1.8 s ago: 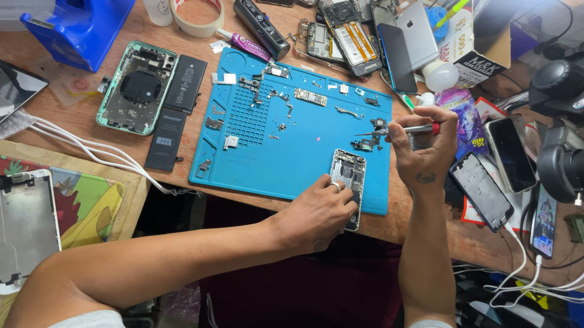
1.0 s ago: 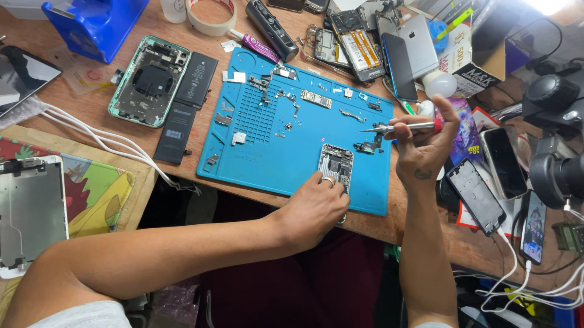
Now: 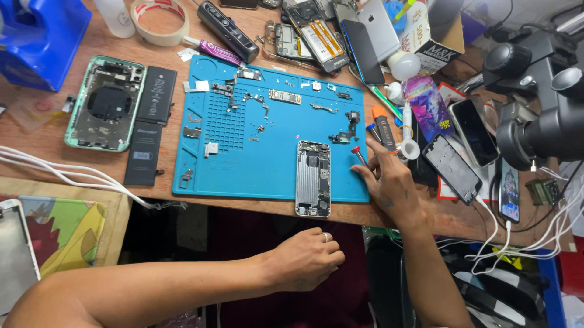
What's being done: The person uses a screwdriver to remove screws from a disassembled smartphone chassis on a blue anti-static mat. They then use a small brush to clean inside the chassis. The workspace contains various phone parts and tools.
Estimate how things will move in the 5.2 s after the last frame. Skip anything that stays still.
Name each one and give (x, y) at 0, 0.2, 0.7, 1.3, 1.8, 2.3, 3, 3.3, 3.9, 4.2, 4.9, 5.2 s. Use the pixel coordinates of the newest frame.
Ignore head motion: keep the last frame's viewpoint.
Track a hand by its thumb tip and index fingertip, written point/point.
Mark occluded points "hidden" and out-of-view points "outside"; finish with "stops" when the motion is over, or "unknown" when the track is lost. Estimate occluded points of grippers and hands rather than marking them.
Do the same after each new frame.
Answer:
metal tweezers: hidden hidden (405, 184) (403, 184) (427, 163) (344, 110) (305, 128) (305, 127) (347, 109) (342, 108) (331, 108) (330, 109)
left hand: (334, 269)/(328, 264) (346, 262)/(339, 258) (307, 159)/(304, 154) (296, 167)/(298, 159) (297, 170)/(297, 164) (298, 183)/(299, 162) (301, 174)/(298, 163) (300, 174)/(299, 162) (297, 169)/(295, 161) (296, 163)/(292, 145) (298, 163)/(296, 138) (297, 163)/(297, 140)
right hand: (354, 168)/(369, 139) (356, 164)/(368, 149) (396, 177)/(401, 171) (399, 188)/(402, 177) (414, 168)/(424, 170) (322, 113)/(331, 104) (297, 132)/(296, 124) (297, 131)/(296, 123) (333, 113)/(341, 103) (335, 115)/(339, 98) (320, 117)/(323, 98) (320, 116)/(323, 98)

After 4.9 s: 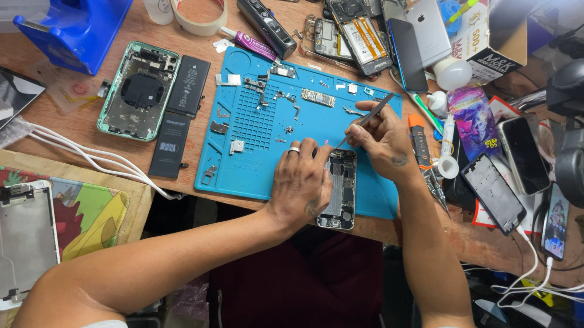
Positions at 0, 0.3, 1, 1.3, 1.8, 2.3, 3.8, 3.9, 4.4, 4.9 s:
red-capped precision screwdriver: (406, 175) (406, 175) (406, 175) (406, 175) (406, 175) (406, 175) (406, 175) (406, 175) (406, 173) (434, 167)
metal tweezers: (365, 119) (364, 120) (368, 118) (371, 117) (375, 116) (375, 116) (411, 216) (408, 214) (396, 204) (396, 204)
left hand: (324, 173)/(325, 147) (323, 173)/(326, 150) (323, 175)/(327, 149) (322, 179)/(325, 150) (322, 177)/(324, 149) (322, 176)/(326, 149) (322, 179)/(321, 151) (322, 178)/(321, 152) (326, 181)/(319, 164) (323, 180)/(319, 168)
right hand: (352, 128)/(357, 108) (352, 127)/(357, 108) (353, 126)/(360, 106) (355, 126)/(365, 104) (359, 123)/(370, 103) (358, 126)/(369, 103) (404, 220)/(413, 204) (404, 219)/(412, 205) (404, 181)/(412, 174) (434, 172)/(444, 172)

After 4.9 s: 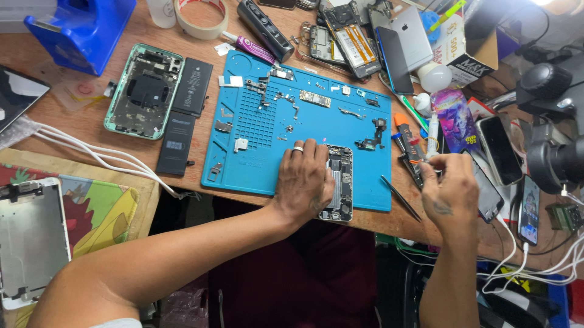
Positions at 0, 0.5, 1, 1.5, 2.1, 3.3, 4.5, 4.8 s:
red-capped precision screwdriver: (423, 159) (363, 104) (337, 104) (338, 105) (376, 109) (371, 115) (370, 116) (387, 114)
left hand: (323, 173)/(319, 161) (336, 177)/(328, 167) (335, 177)/(327, 171) (335, 177)/(327, 168) (324, 139)/(313, 136) (327, 137)/(320, 138) (327, 140)/(320, 137) (327, 148)/(322, 148)
right hand: (423, 163)/(432, 163) (351, 111)/(392, 70) (328, 108)/(354, 75) (329, 108)/(353, 75) (368, 109)/(403, 73) (360, 117)/(393, 81) (359, 119)/(393, 83) (377, 116)/(414, 83)

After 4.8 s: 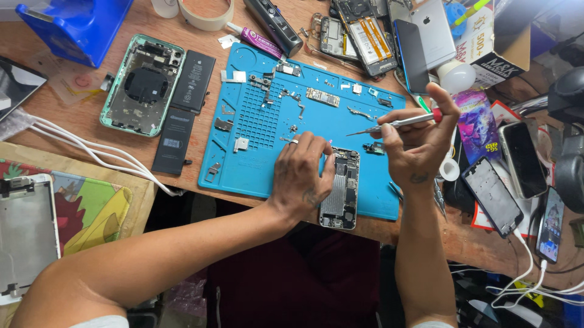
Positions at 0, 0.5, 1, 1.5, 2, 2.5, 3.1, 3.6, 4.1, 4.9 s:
red-capped precision screwdriver: (398, 124) (395, 140) (381, 141) (380, 140) (380, 140) (380, 140) (380, 140) (379, 141) (362, 137) (364, 139)
left hand: (332, 157)/(326, 156) (329, 164)/(327, 149) (329, 165)/(327, 149) (328, 165)/(327, 150) (328, 165)/(327, 147) (329, 167)/(327, 147) (330, 165)/(328, 152) (329, 164)/(333, 150) (324, 167)/(331, 149) (326, 168)/(330, 152)
right hand: (388, 125)/(429, 93) (384, 139)/(423, 111) (373, 141)/(408, 111) (372, 140)/(408, 110) (372, 140)/(407, 111) (372, 140)/(407, 110) (373, 140)/(406, 110) (367, 144)/(401, 112) (347, 142)/(366, 107) (346, 133)/(363, 111)

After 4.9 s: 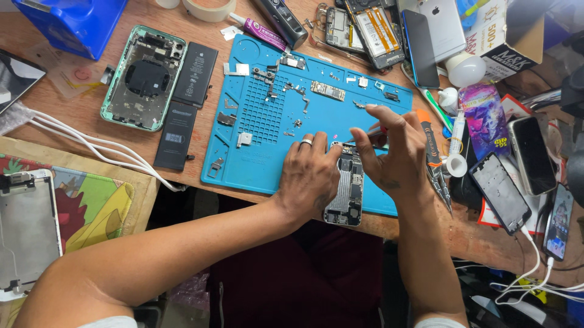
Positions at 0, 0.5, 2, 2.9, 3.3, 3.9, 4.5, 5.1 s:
red-capped precision screwdriver: (370, 136) (371, 135) (349, 114) (387, 128) (387, 129) (387, 129) (380, 134) (371, 139)
left hand: (329, 165)/(333, 148) (327, 163)/(331, 152) (337, 171)/(333, 151) (336, 146)/(331, 136) (336, 146)/(332, 148) (337, 147)/(331, 146) (332, 156)/(329, 141) (332, 157)/(329, 140)
right hand: (351, 130)/(370, 106) (358, 132)/(372, 112) (340, 118)/(364, 102) (381, 123)/(410, 99) (380, 125)/(408, 100) (380, 125)/(409, 100) (371, 133)/(397, 108) (362, 138)/(384, 117)

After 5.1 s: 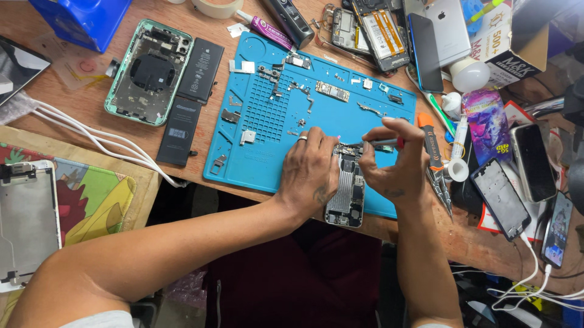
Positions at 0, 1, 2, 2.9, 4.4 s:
red-capped precision screwdriver: (375, 143) (365, 134) (373, 140) (376, 142) (351, 125)
left hand: (335, 160)/(333, 143) (330, 159)/(328, 145) (332, 162)/(331, 146) (335, 160)/(335, 146) (330, 163)/(327, 159)
right hand: (366, 142)/(389, 121) (343, 138)/(362, 115) (361, 137)/(379, 120) (355, 143)/(383, 125) (342, 127)/(360, 121)

